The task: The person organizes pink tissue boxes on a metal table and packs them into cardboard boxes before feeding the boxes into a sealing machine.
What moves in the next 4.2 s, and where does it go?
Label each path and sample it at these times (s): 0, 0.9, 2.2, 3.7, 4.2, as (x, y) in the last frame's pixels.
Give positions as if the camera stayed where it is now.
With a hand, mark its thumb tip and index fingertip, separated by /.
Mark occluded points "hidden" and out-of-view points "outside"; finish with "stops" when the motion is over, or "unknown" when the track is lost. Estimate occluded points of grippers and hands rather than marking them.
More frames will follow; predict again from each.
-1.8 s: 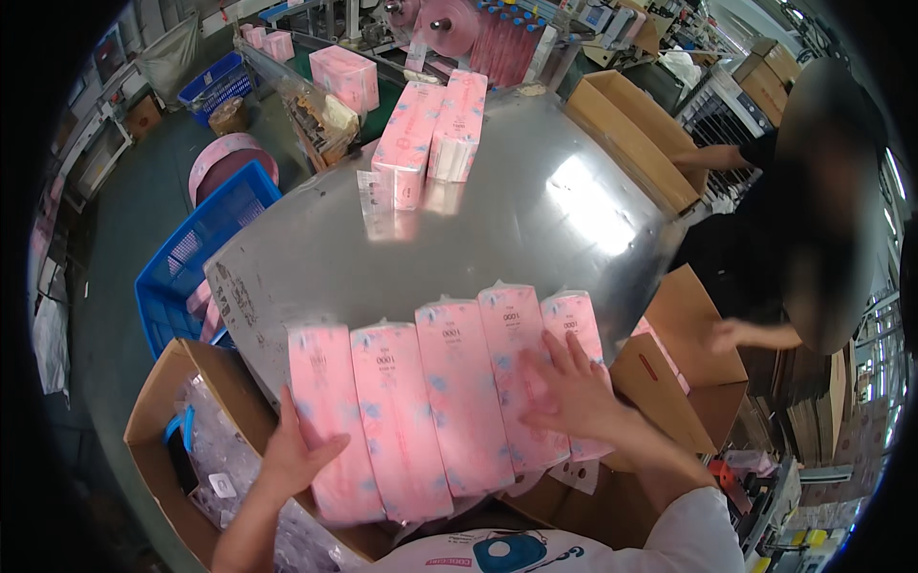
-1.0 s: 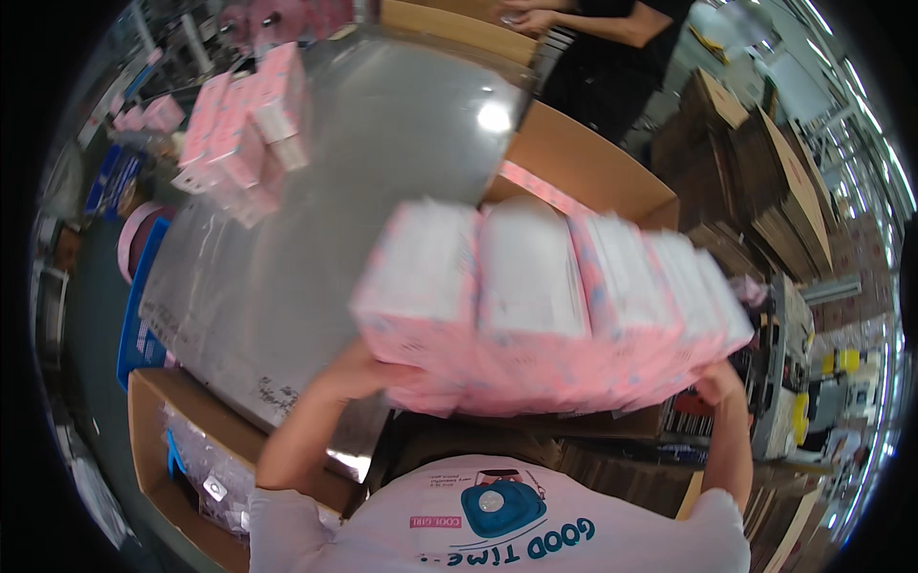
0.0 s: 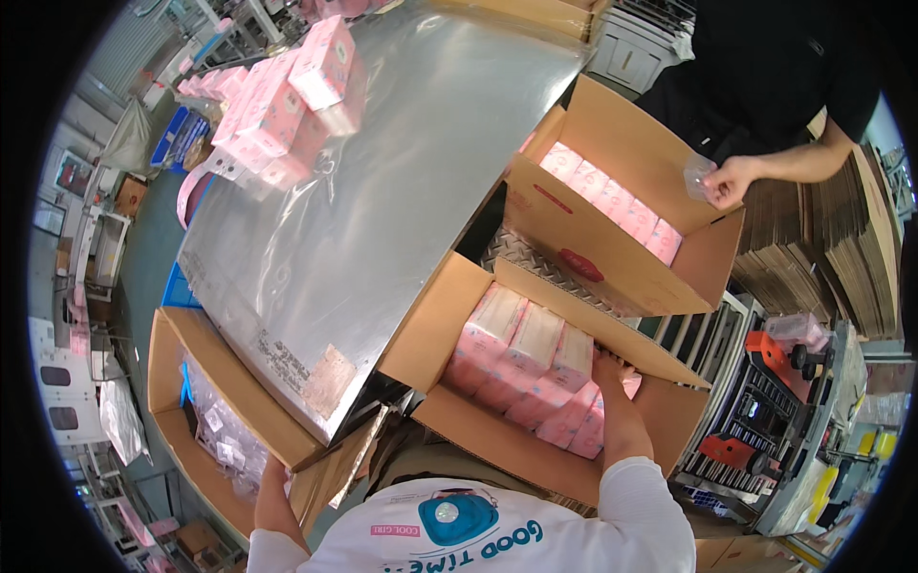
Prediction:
clear plastic hook packets: hidden (229, 441) (216, 430) (288, 369) hidden
left hand: (273, 439)/(281, 445) (224, 435)/(226, 431) (218, 423)/(225, 423) (284, 361)/(288, 356) (221, 172)/(212, 165)
right hand: (594, 346)/(605, 349) (514, 309)/(527, 295) (546, 340)/(542, 337) (605, 369)/(615, 374) (485, 285)/(492, 285)

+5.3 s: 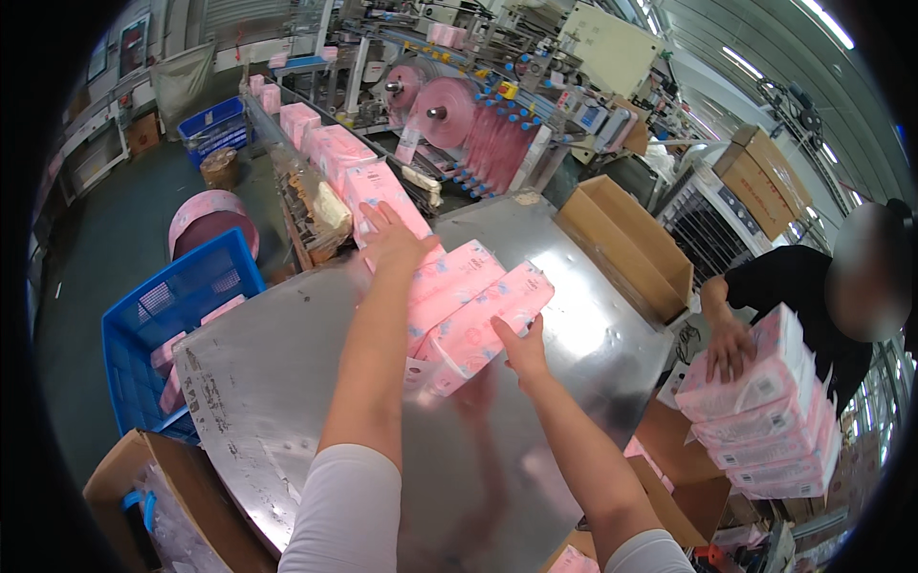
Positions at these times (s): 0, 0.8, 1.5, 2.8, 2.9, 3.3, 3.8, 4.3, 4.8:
row of pink tissue packs: (456, 301) (419, 397) (337, 522) (575, 536) (623, 553) outside outside outside outside
brown cardboard carton: (577, 553) (577, 553) (577, 553) (577, 553) (577, 553) (577, 553) (577, 553) outside outside
left hand: (435, 241)/(378, 205) (377, 393)/(336, 342) outside/(321, 562) (406, 509)/(407, 487) (484, 554)/(482, 522) outside outside/(597, 546) outside/(499, 563) outside/(496, 566)
right hand: (494, 320)/(528, 304) (481, 415)/(480, 397) (479, 437)/(503, 397) (675, 522)/(654, 521) (709, 564)/(695, 553) outside outside/(635, 572) outside outside

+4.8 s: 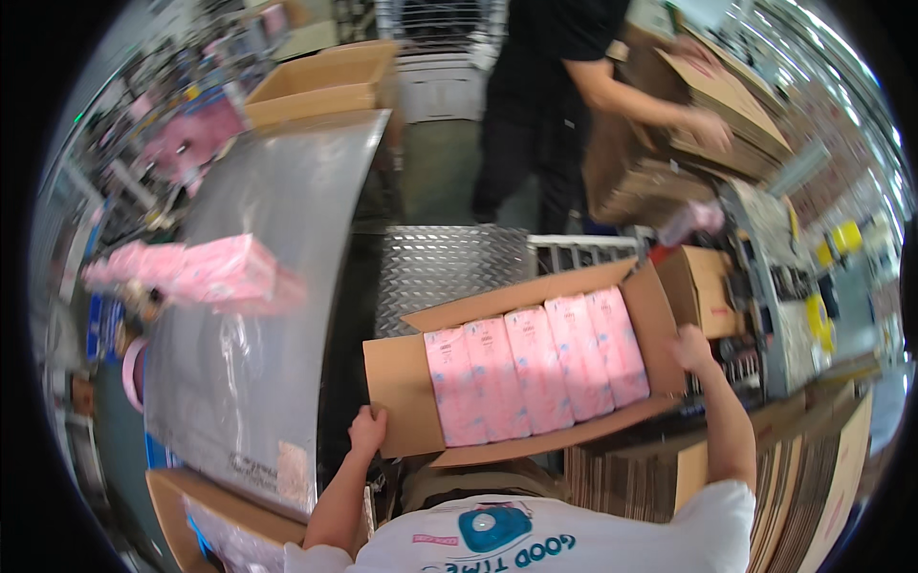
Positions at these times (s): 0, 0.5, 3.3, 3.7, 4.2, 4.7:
row of pink tissue packs: (535, 367) (593, 364) hidden hidden hidden hidden
brown cardboard carton: (528, 370) (586, 363) hidden (734, 314) hidden hidden
brown cardboard carton: hidden hidden hidden (519, 378) (532, 349) (544, 366)
left hand: (391, 410)/(371, 404) (520, 417)/(526, 375) (247, 380)/(246, 367) (462, 414)/(452, 371) (431, 281)/(416, 264) (506, 314)/(497, 268)
right hand: (669, 344)/(677, 345) (649, 442)/(648, 402) unknown

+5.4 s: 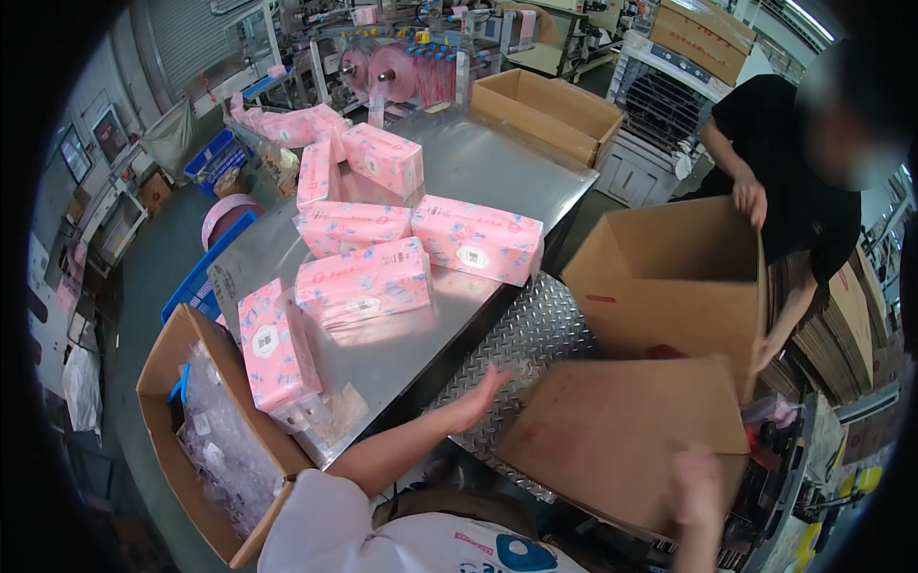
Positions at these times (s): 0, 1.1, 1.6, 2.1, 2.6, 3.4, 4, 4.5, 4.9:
brown cardboard carton: (631, 437) (532, 424) stops
pink tissue pack: (277, 348) (277, 348) (277, 348) (277, 348) (277, 348) (277, 348) (274, 342) (305, 298) (305, 298)
pink tissue pack: (364, 284) (367, 227) (378, 191) (391, 207) (554, 444) hidden hidden hidden hidden
row of pink tissue packs: hidden (416, 218) (395, 216) (409, 248) (546, 452) (526, 444) (524, 436) stops
clear plastic hook packets: hidden hidden hidden hidden hidden hidden (258, 426) (205, 411) (377, 358)
left hand: (514, 383)/(517, 377) (396, 240)/(386, 195) (330, 182)/(331, 195) (312, 208)/(320, 201) (470, 424)/(474, 399) (495, 429)/(502, 411) (279, 431)/(263, 423) (195, 399)/(202, 393) (352, 328)/(381, 342)
right hand: (679, 469)/(676, 443) (459, 239)/(478, 208) (464, 209)/(478, 218) (530, 267)/(533, 271) (580, 515)/(590, 509) (558, 457)/(574, 442) (295, 335)/(310, 341) (285, 365)/(284, 344) (379, 356)/(379, 332)

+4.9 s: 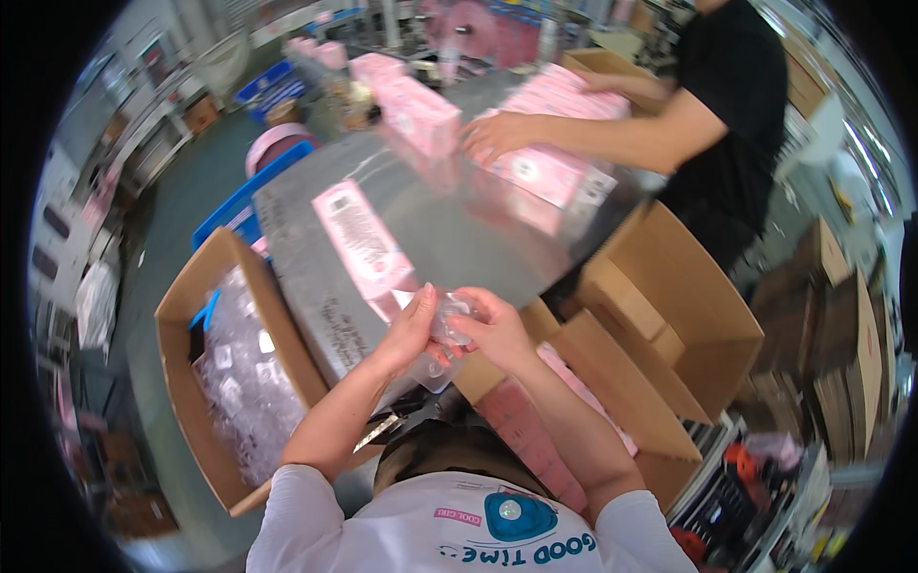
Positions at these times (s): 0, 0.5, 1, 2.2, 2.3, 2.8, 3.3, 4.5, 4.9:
brown cardboard carton: (574, 415) (574, 415) (574, 415) (574, 415) (574, 415) (574, 415) (574, 415) (574, 415) (569, 436)
pink tissue pack: (363, 241) (363, 241) (363, 241) (360, 211) (340, 208) (308, 218) (318, 248) (551, 370) (537, 380)
clear plastic hook packets: (449, 321) (622, 418) hidden hidden hidden hidden hidden hidden hidden
row of pink tissue packs: hidden hidden (433, 120) (426, 180) (430, 187) (392, 213) (408, 222) (588, 434) (579, 440)
left hand: (429, 286)/(454, 304) (391, 314)/(405, 316) (312, 317)/(311, 261) (338, 209)/(330, 213) (340, 202)/(332, 204) (347, 278)/(330, 232) (310, 233)/(321, 251) (554, 410)/(591, 373) (537, 378)/(554, 347)
right hand: (452, 319)/(454, 293) (613, 427)/(619, 415) (473, 201)/(475, 165) (421, 123)/(434, 88) (444, 116)/(456, 85) (447, 182)/(453, 144) (498, 173)/(501, 156) (597, 469)/(649, 472) (642, 492)/(666, 493)

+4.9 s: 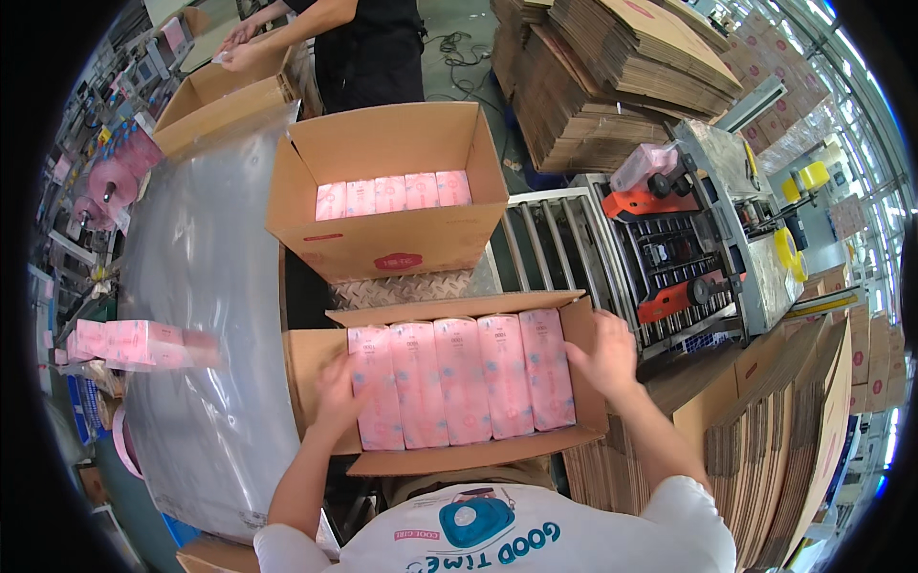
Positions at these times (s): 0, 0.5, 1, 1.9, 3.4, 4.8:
brown cardboard carton: (452, 387) (533, 345) (545, 318) (664, 228) (756, 303) hidden
pink tissue pack: (374, 388) (462, 357) hidden hidden hidden hidden
row of pink tissue packs: (462, 380) (534, 341) (539, 297) hidden hidden hidden
left hand: (372, 387)/(353, 353) (431, 397)/(403, 365) (446, 262)/(431, 252) (581, 242)/(550, 229) (435, 423)/(399, 352) (403, 343)/(373, 305)
right hand: (563, 355)/(585, 329) (620, 330)/(626, 330) (601, 340)/(626, 288) (658, 242)/(673, 228) unknown

